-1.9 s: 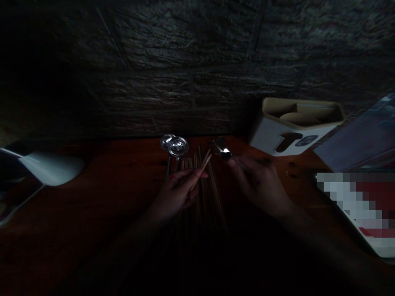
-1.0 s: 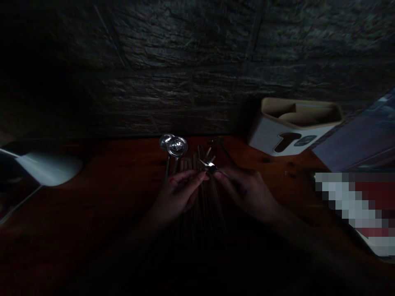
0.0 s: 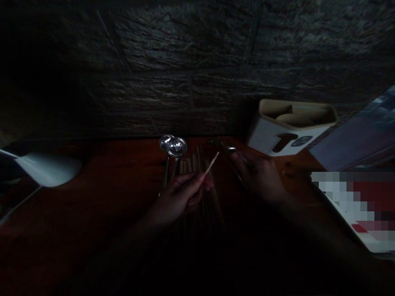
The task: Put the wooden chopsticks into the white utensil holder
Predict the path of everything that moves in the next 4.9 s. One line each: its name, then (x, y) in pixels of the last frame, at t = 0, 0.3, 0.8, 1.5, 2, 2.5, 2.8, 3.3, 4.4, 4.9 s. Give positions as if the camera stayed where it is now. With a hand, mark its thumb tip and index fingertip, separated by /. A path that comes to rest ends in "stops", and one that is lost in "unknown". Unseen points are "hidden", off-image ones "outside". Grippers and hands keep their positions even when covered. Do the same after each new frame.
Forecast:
metal fork: (238, 153) (224, 162) (234, 154) (236, 155) (237, 154) (224, 164) (250, 145) (230, 158) (221, 169) (219, 172)
right hand: (234, 158)/(230, 159) (224, 171)/(219, 171) (232, 162)/(227, 162) (232, 160)/(228, 160) (233, 159)/(229, 160) (222, 170)/(217, 170) (243, 151)/(239, 152) (228, 165)/(224, 166) (221, 173)/(216, 174) (219, 176)/(215, 178)

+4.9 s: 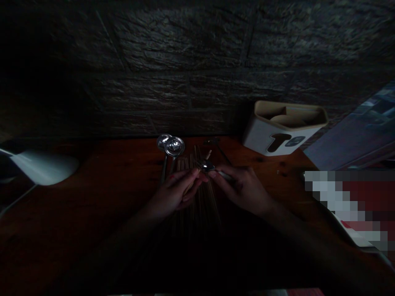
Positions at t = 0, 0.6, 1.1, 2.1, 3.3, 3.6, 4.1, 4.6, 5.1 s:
metal fork: (214, 170) (214, 171) (217, 165) (217, 170) (223, 167) (226, 166) (224, 173) (223, 173) (226, 169)
right hand: (215, 173)/(210, 175) (213, 178)/(207, 179) (216, 173)/(212, 174) (218, 172)/(213, 173) (217, 172)/(213, 172) (218, 167)/(220, 177) (215, 172)/(218, 182) (211, 176)/(214, 186) (214, 173)/(218, 184)

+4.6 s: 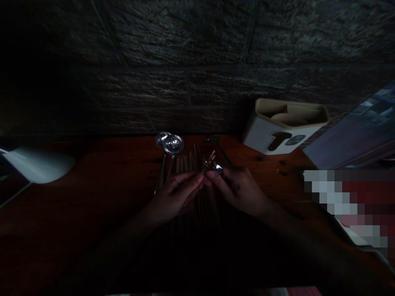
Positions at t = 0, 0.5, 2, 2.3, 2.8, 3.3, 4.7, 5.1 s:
metal fork: (223, 172) (226, 168) (217, 173) (240, 155) (240, 153) (228, 163) (224, 168) (241, 156)
right hand: (211, 175)/(214, 184) (214, 172)/(218, 182) (211, 174)/(209, 174) (228, 154)/(228, 161) (230, 153)/(232, 161) (216, 166)/(218, 171) (215, 171)/(217, 174) (229, 154)/(230, 160)

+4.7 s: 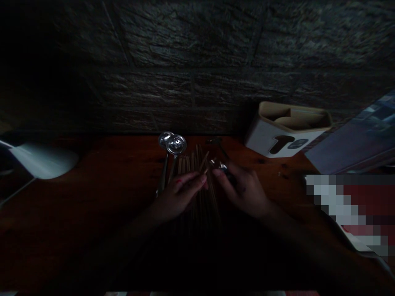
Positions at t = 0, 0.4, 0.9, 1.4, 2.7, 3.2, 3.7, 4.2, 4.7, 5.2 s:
metal fork: (227, 170) (244, 158) (234, 163) (239, 159) (239, 161) (238, 164) (233, 166) (243, 159) stops
left hand: (205, 177)/(206, 188) (205, 176)/(206, 190) (206, 177)/(208, 188) (207, 178)/(209, 190) (207, 177)/(211, 184) (207, 179)/(210, 181) stops
right hand: (218, 173)/(220, 176) (232, 156)/(233, 162) (222, 164)/(223, 167) (227, 160)/(229, 166) (227, 162)/(227, 168) (224, 165)/(224, 170) (227, 162)/(228, 170) (230, 159)/(232, 167) stops

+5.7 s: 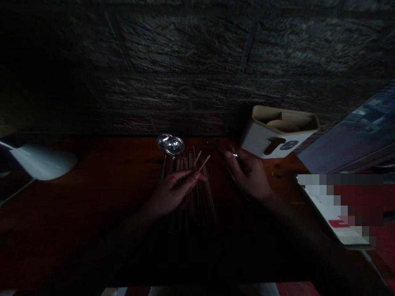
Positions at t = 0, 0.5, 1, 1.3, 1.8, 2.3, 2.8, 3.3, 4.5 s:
pair of wooden chopsticks: (193, 171) (194, 172) (195, 171) (199, 175) (198, 173) (197, 173) (197, 174) (198, 181) (197, 175)
metal fork: (238, 158) (237, 160) (234, 163) (235, 160) (239, 159) (243, 157) (241, 158) (222, 172) (241, 157)
left hand: (200, 173)/(206, 180) (200, 174)/(206, 181) (202, 176)/(206, 180) (205, 180)/(209, 181) (203, 177)/(208, 182) (202, 174)/(208, 182) (202, 174)/(207, 188) (201, 174)/(204, 189) (204, 179)/(206, 186)
right hand: (225, 157)/(227, 166) (223, 159)/(225, 168) (221, 161)/(223, 171) (223, 157)/(226, 168) (226, 155)/(230, 165) (229, 153)/(230, 163) (226, 157)/(227, 166) (216, 167)/(214, 172) (229, 154)/(231, 164)

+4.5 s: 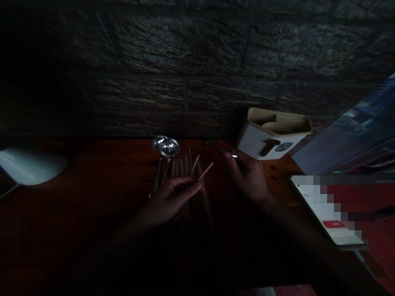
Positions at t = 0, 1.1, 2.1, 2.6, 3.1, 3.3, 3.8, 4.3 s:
metal fork: (238, 160) (236, 160) (223, 172) (225, 170) (226, 169) (223, 168) (226, 167) (232, 162)
right hand: (226, 157)/(228, 167) (222, 159)/(225, 169) (214, 170)/(213, 176) (211, 173)/(211, 178) (213, 170)/(214, 177) (212, 169)/(213, 175) (215, 168)/(215, 179) (223, 161)/(222, 172)

